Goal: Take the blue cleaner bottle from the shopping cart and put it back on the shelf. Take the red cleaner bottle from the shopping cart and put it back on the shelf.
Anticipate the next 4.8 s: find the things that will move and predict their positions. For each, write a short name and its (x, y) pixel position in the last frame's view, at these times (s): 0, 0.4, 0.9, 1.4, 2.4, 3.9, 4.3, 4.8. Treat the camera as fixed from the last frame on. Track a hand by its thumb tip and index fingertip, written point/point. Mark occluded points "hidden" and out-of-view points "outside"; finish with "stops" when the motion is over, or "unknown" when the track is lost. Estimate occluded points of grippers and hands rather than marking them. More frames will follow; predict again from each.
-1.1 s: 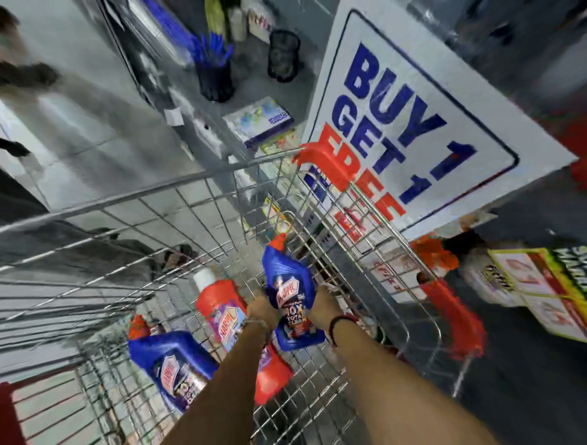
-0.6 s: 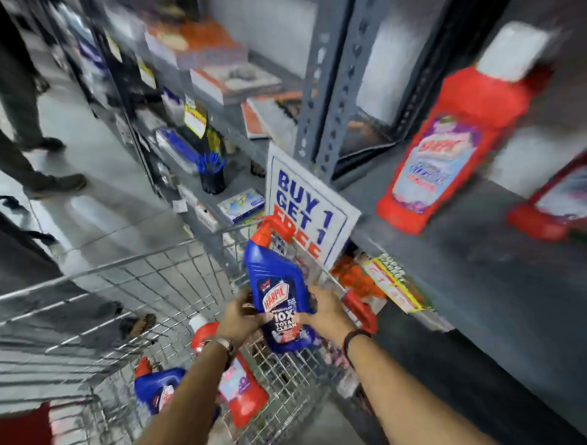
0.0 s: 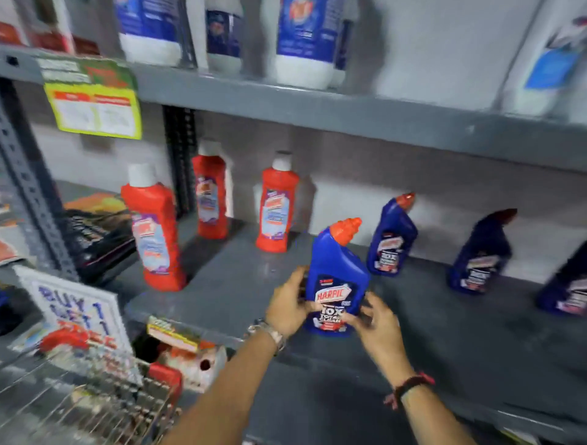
blue Harpic cleaner bottle: (335, 280) (390, 282) hidden hidden (389, 286) stops
red Harpic cleaner bottle: outside outside outside outside (220, 260) hidden hidden (278, 254)
blue Harpic cleaner bottle: outside outside outside outside hidden outside outside (336, 311)
left hand: (325, 309)/(321, 274) (361, 312)/(354, 280) outside outside (208, 279)/(194, 240) outside outside (368, 322)/(335, 277)
right hand: (343, 320)/(350, 297) (393, 324)/(414, 306) (94, 403)/(93, 386) outside (216, 300)/(230, 273) outside outside (329, 366)/(342, 310)

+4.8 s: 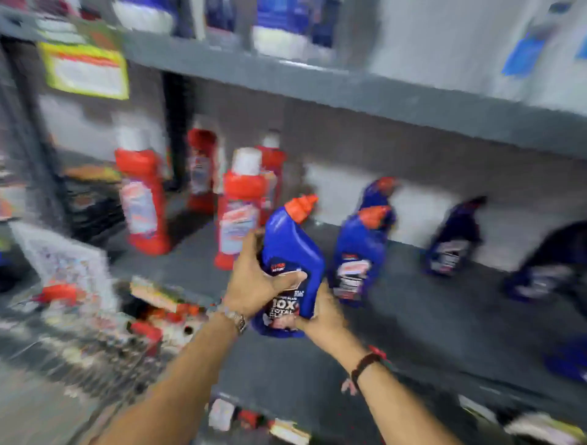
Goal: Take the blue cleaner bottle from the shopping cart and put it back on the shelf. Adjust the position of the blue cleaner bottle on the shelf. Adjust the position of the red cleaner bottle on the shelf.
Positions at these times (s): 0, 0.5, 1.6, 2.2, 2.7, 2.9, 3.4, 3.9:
blue Harpic cleaner bottle: (358, 258) (358, 258) (358, 258) (358, 258) (371, 271) stops
blue Harpic cleaner bottle: (290, 270) (466, 288) (475, 305) (479, 314) stops
left hand: (316, 279)/(291, 239) (477, 305)/(460, 270) (452, 343)/(442, 321) (333, 306)/(311, 276) (351, 313)/(342, 288) (348, 311)/(340, 292) (300, 295)/(295, 272) (230, 269)/(224, 253)
right hand: (285, 321)/(303, 274) (441, 326)/(465, 292) (459, 348)/(476, 333) (384, 330)/(392, 309) (357, 319)/(373, 298) (357, 316)/(375, 298) (347, 321)/(362, 315) (238, 270)/(250, 246)

